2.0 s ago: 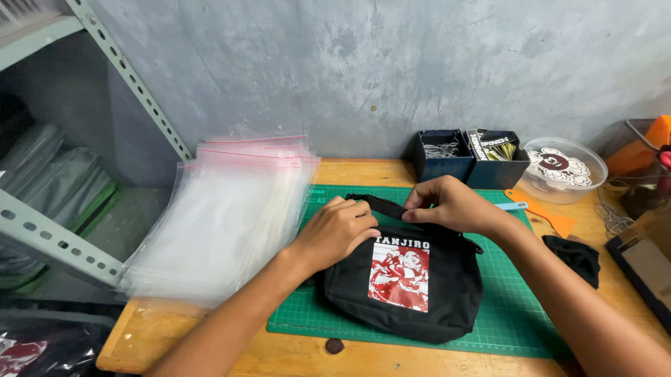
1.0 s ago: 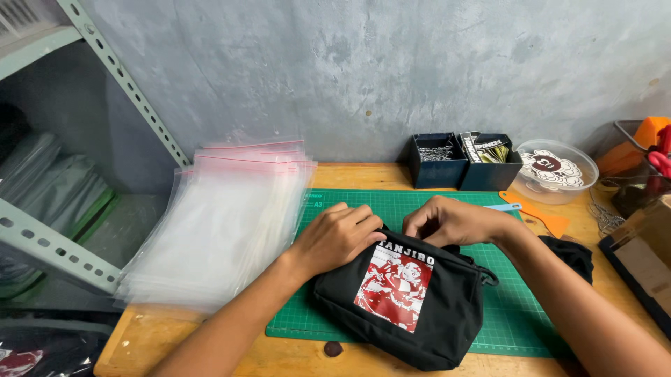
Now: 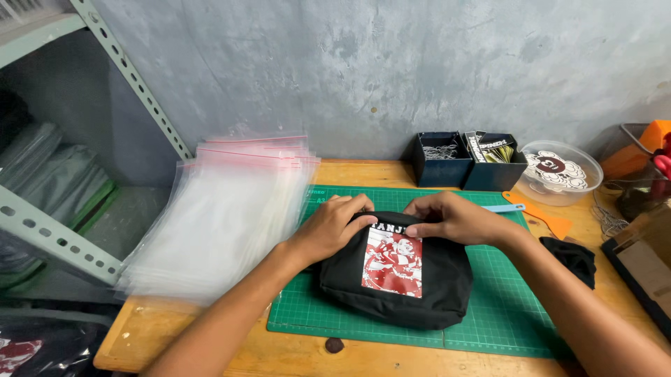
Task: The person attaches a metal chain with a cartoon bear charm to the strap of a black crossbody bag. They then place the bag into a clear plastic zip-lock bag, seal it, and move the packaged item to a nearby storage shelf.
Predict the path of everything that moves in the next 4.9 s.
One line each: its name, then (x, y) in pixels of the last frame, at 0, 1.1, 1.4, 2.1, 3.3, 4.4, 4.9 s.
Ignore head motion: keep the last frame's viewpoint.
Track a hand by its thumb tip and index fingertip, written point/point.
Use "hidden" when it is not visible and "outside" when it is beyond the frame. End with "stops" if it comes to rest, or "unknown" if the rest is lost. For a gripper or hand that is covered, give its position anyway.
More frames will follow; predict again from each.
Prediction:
black bag with red Tanjiro print: (395, 267) (399, 270) (404, 259) stops
left hand: (374, 218)/(371, 212) (378, 211)/(365, 230) (369, 193)/(358, 219) (342, 201)/(350, 206) (326, 211)/(341, 195) (330, 219)/(342, 205) (357, 206)/(367, 196)
right hand: (406, 239)/(409, 236) (422, 225)/(429, 235) (429, 188)/(424, 214) (434, 207)/(427, 208) (432, 212)/(428, 215) stops

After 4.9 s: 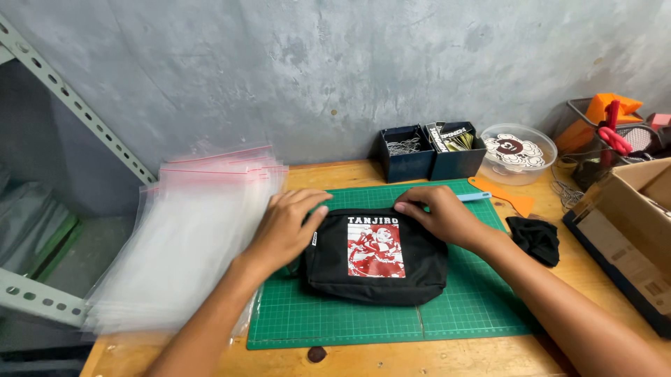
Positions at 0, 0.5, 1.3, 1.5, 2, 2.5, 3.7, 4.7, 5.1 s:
black bag with red Tanjiro print: (375, 256) (366, 264) (357, 268) (357, 268) (357, 268) (357, 268) (340, 236) (334, 232) (333, 233)
metal ball chain: hidden hidden hidden hidden (412, 131) (429, 150) (423, 224) (401, 244) (400, 243)
left hand: (322, 210)/(332, 199) (336, 223)/(344, 212) (400, 140)/(401, 141) (405, 139)/(406, 141) (405, 132)/(404, 136) (422, 166)/(422, 169) (399, 278)/(427, 229) (397, 267)/(402, 240) (398, 270)/(400, 247)
right hand: (398, 206)/(396, 208) (394, 218)/(394, 219) (423, 136)/(422, 136) (423, 142)/(426, 143) (420, 126)/(421, 123) (440, 141)/(436, 138) (426, 229)/(425, 228) (408, 247)/(407, 245) (406, 260)/(404, 250)

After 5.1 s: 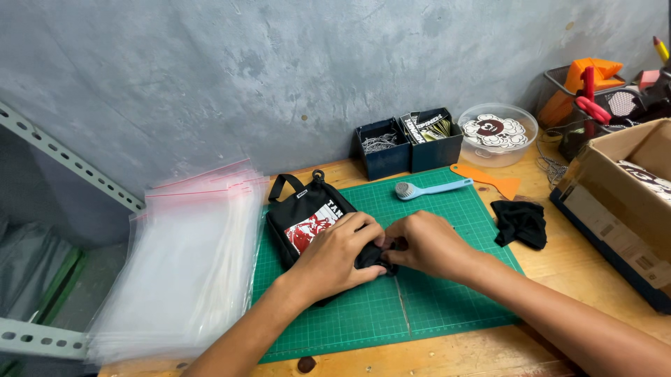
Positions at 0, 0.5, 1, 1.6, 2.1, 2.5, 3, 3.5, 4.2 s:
black bag with red Tanjiro print: (317, 238) (314, 238) (309, 232) (312, 227) (317, 223) (320, 221) stops
left hand: (378, 270)/(376, 247) (384, 256)/(372, 253) (373, 248)/(368, 242) (366, 243)/(364, 243) (367, 243)/(367, 242) (368, 241)/(368, 240) (371, 240)/(372, 238) (367, 235)/(369, 235) (368, 236)/(368, 235)
right hand: (389, 257)/(387, 247) (385, 244)/(394, 240) (382, 239)/(389, 240) (384, 226)/(376, 217) (383, 229)/(368, 211) (390, 228)/(374, 207) (382, 232)/(378, 217) (386, 228)/(381, 224) (384, 231)/(380, 231)

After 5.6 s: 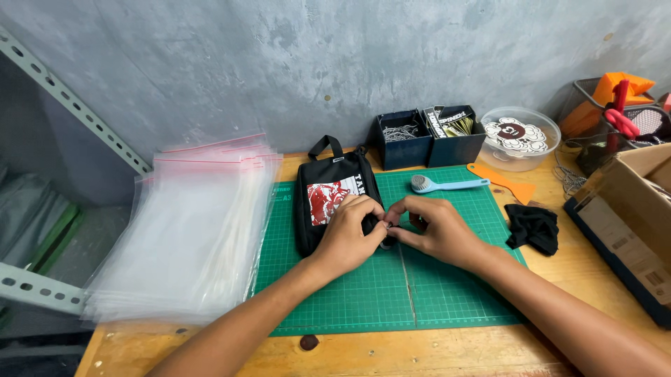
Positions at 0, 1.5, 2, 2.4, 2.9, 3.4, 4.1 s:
metal ball chain: (387, 230) (405, 235) (405, 235) (405, 235) (405, 235) (405, 235) (406, 247)
brown and white cartoon charm: (511, 132) (511, 132) (511, 132) (506, 124) (513, 106) (450, 204) (448, 207)
left hand: (383, 224)/(381, 223) (455, 179)/(457, 173) (504, 154)/(501, 155) (499, 152)/(508, 157) (471, 120)/(463, 122) (410, 228)/(415, 215) (414, 212)/(420, 211)
right hand: (390, 230)/(392, 222) (511, 134)/(514, 132) (518, 138)/(532, 137) (538, 135)/(541, 127) (541, 95)/(537, 100) (460, 187)/(454, 190) (453, 195)/(440, 195)

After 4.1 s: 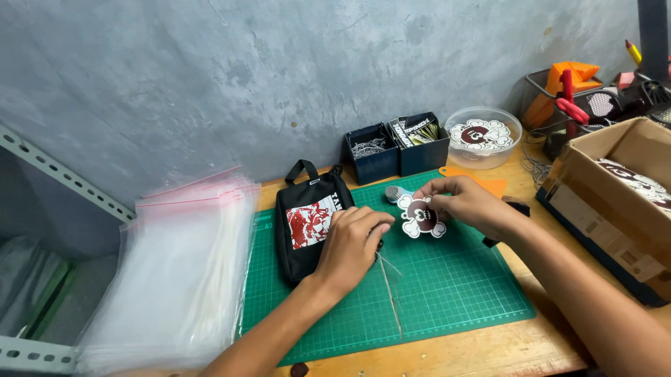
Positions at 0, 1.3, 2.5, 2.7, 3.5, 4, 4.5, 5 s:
metal ball chain: (384, 261) (370, 255) (371, 259) (372, 258) (366, 255) (372, 257) (375, 231) (374, 228)
brown and white cartoon charm: (421, 216) (411, 236) (398, 223) (393, 223) (351, 235) (364, 230) (368, 234) (369, 237)
left hand: (387, 225)/(393, 224) (377, 227)/(378, 228) (380, 229)/(386, 235) (380, 233)/(381, 232) (341, 208)/(329, 234) (366, 234)/(371, 227) (372, 230)/(374, 229) (375, 228)/(378, 230)
right hand: (425, 203)/(414, 205) (396, 209)/(388, 214) (397, 202)/(393, 196) (384, 208)/(384, 193) (362, 237)/(364, 238) (378, 227)/(380, 220) (395, 243)/(392, 243) (380, 224)/(372, 217)

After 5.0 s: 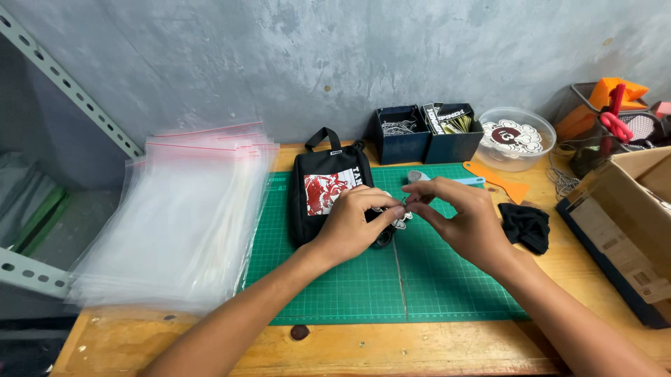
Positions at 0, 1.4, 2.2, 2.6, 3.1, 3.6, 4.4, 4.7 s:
left hand: (402, 208)/(404, 210) (403, 213)/(398, 217) (392, 213)/(390, 214) (389, 208)/(389, 212) (386, 206)/(390, 204) (388, 211)/(390, 208) (389, 215)/(396, 205) (389, 211)/(393, 202)
right hand: (411, 205)/(405, 196) (410, 203)/(407, 201) (403, 210)/(405, 207) (399, 211)/(399, 210) (396, 209)/(392, 206) (394, 211)/(393, 201) (402, 207)/(402, 207) (402, 207)/(400, 205)

